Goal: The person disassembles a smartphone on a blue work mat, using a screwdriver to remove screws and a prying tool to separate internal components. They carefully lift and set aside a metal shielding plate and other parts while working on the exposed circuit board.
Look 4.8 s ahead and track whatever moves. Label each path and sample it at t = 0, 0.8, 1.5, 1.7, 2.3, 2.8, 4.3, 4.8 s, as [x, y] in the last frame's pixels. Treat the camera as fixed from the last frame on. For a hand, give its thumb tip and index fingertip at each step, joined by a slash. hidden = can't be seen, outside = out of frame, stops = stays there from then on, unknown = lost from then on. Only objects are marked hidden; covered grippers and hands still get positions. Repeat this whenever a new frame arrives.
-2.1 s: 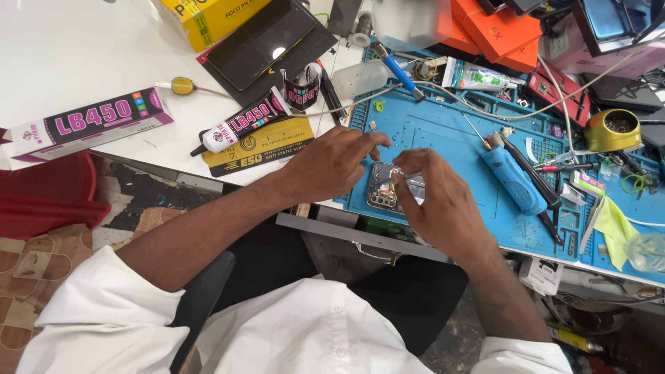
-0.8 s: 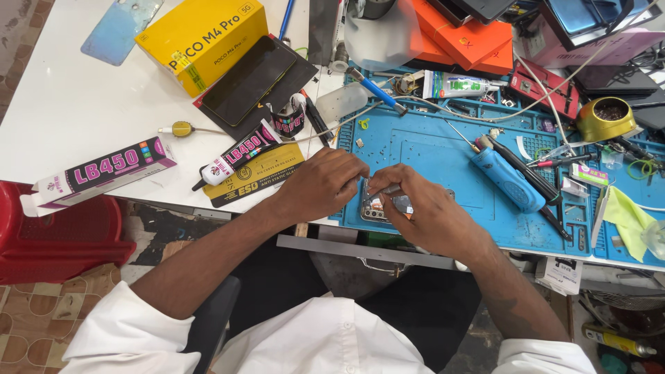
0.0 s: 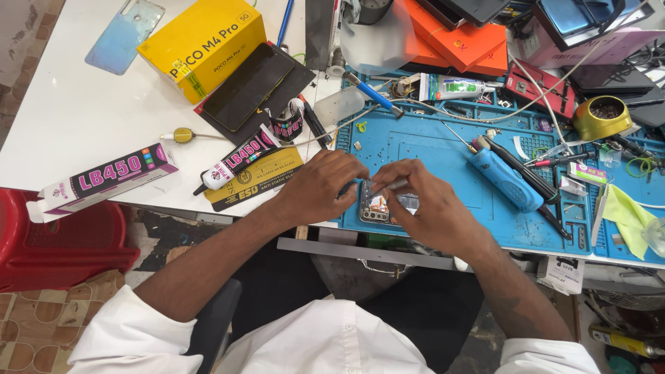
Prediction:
small silver screwdriver with red cap: [393, 186] [393, 185] [386, 192] [386, 189] [427, 170] [563, 148] [566, 165] [480, 156]
left hand: [354, 190]/[362, 179] [352, 190]/[360, 181] [350, 189]/[358, 181] [350, 188]/[358, 181] [357, 203]/[356, 191] [354, 206]/[352, 191] [372, 156]/[364, 147] [351, 188]/[362, 179]
right hand: [387, 196]/[391, 178] [387, 199]/[388, 175] [380, 201]/[386, 183] [379, 203]/[386, 182] [416, 179]/[428, 158] [538, 154]/[593, 132] [547, 162]/[607, 139] [465, 158]/[493, 115]

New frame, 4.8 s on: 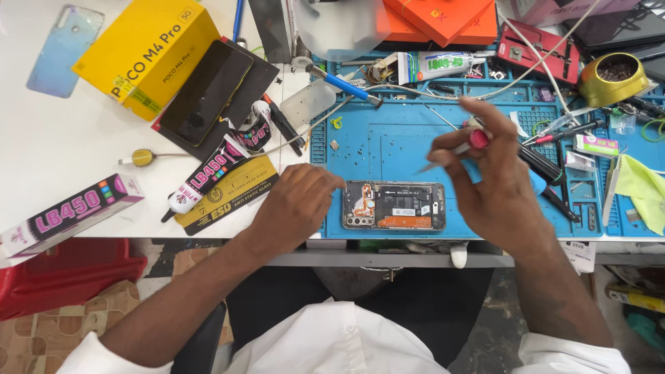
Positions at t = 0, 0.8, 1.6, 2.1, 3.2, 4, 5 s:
small silver screwdriver with red cap: [455, 152] [382, 191] [377, 201] [385, 180] hidden hidden [402, 116]
orange flex cable with round fingerprint sensor: [366, 201] [366, 201] [366, 201] [366, 201] hidden hidden [375, 148]
left hand: [328, 192]/[337, 182] [338, 194]/[334, 190] [338, 195]/[334, 190] [339, 199]/[337, 193] [340, 226]/[333, 221] [338, 220]/[335, 210] [329, 210]/[327, 201]
right hand: [440, 154]/[465, 106] [383, 197]/[382, 186] [389, 213]/[373, 188] [376, 194]/[386, 184] [383, 193]/[397, 192] [386, 181]/[393, 176] [386, 134]/[402, 137]

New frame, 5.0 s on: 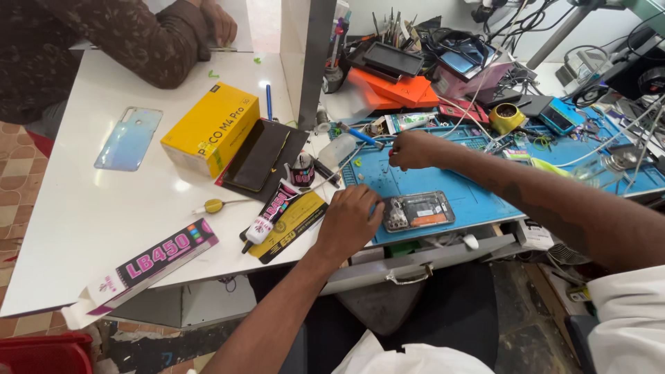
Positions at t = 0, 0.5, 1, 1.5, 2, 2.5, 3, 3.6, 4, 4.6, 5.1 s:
small silver screwdriver with red cap: [396, 152] [388, 155] [383, 145] [375, 140] [427, 169] [445, 186] stops
orange flex cable with round fingerprint sensor: [393, 166] [383, 166] [372, 166] [362, 166] stops
left hand: [382, 206]/[377, 202] [382, 212]/[375, 209] [389, 210]/[381, 210] [383, 207]/[378, 206] [381, 211]/[371, 206] [377, 212]/[368, 203] [395, 236]/[378, 194] [391, 236]/[376, 195] stops
right hand: [392, 162]/[401, 164] [383, 160]/[384, 162] [376, 152]/[384, 153] [371, 149]/[374, 149] [420, 172]/[414, 163] [444, 187]/[438, 174] [421, 210]/[407, 218] [415, 204]/[400, 218] [416, 201]/[399, 216] [412, 207]/[397, 217] [407, 214]/[396, 227]

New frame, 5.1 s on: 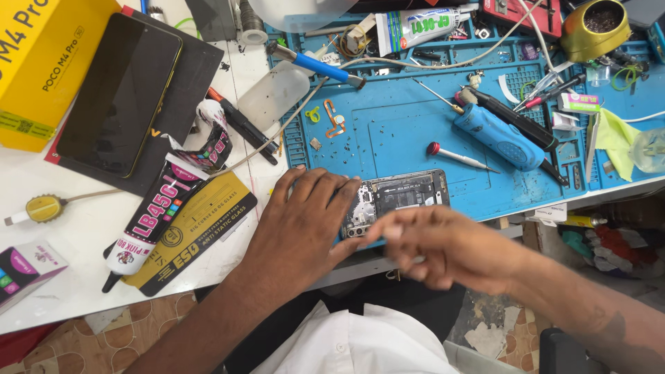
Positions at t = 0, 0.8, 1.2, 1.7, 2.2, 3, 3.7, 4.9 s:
small silver screwdriver with red cap: [461, 159] [461, 159] [475, 144] [441, 199] [419, 212] [397, 236] [395, 231] [402, 232]
left hand: [360, 247]/[353, 182] [364, 248]/[353, 181] [363, 245]/[361, 194] [366, 245]/[361, 195] [365, 245]/[360, 195] [363, 248]/[349, 177] stops
right hand: [392, 222]/[371, 228] [451, 191]/[445, 177] [473, 155]/[476, 140] [426, 212]/[457, 169] [411, 231]/[427, 186] [386, 242]/[400, 233] [389, 242]/[407, 236] [406, 256]/[409, 232]

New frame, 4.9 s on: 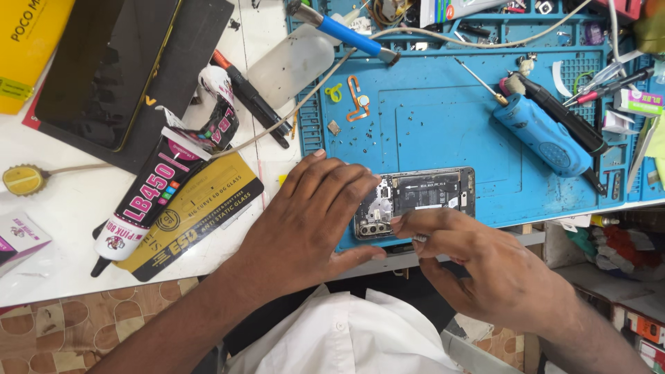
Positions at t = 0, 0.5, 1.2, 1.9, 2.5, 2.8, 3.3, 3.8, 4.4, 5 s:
small silver screwdriver with red cap: [421, 239] [440, 233] [493, 226] outside [481, 181] [442, 176] [431, 180] [427, 183] [414, 180] [441, 164]
left hand: [378, 258]/[367, 177] [360, 225]/[368, 204] [364, 225]/[377, 212] [370, 209]/[393, 205] [368, 129]/[360, 117] [364, 176]/[334, 170] outside outside [307, 351]/[289, 333] [366, 195]/[366, 183]
right hand: [422, 263]/[430, 243] [427, 251]/[443, 229] [467, 238]/[499, 221] outside [454, 191]/[496, 162] [420, 187]/[449, 159] [412, 188]/[438, 167] [406, 192]/[426, 168] [402, 192]/[414, 161] [429, 175]/[455, 145]

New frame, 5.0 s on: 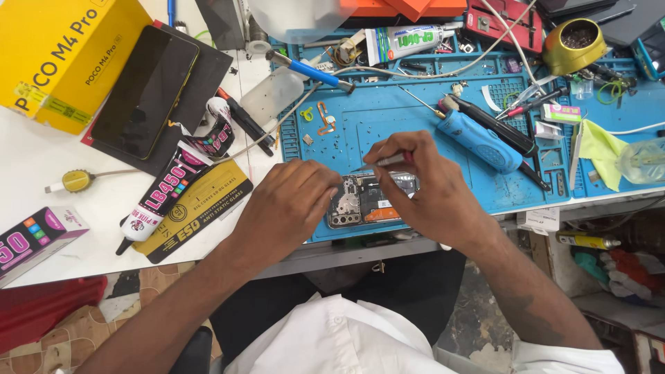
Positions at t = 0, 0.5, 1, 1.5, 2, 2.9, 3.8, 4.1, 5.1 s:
small silver screwdriver with red cap: [384, 163] [437, 142] [414, 249] [423, 234] [422, 225] [414, 231] [414, 234] [417, 217] [392, 220]
left hand: [335, 194]/[333, 184] [343, 177]/[341, 163] [347, 239]/[339, 173] [346, 234]/[335, 169] [344, 234]/[340, 172] [344, 233]/[344, 167] [344, 234]/[341, 174] [345, 235]/[339, 176] [351, 237]/[349, 175]
right hand: [379, 174]/[390, 147] [422, 147]/[444, 115] [389, 204]/[364, 201] [389, 187]/[361, 186] [389, 181]/[363, 186] [385, 187]/[360, 188] [386, 189]/[358, 190] [391, 175]/[365, 172] [369, 179]/[352, 172]

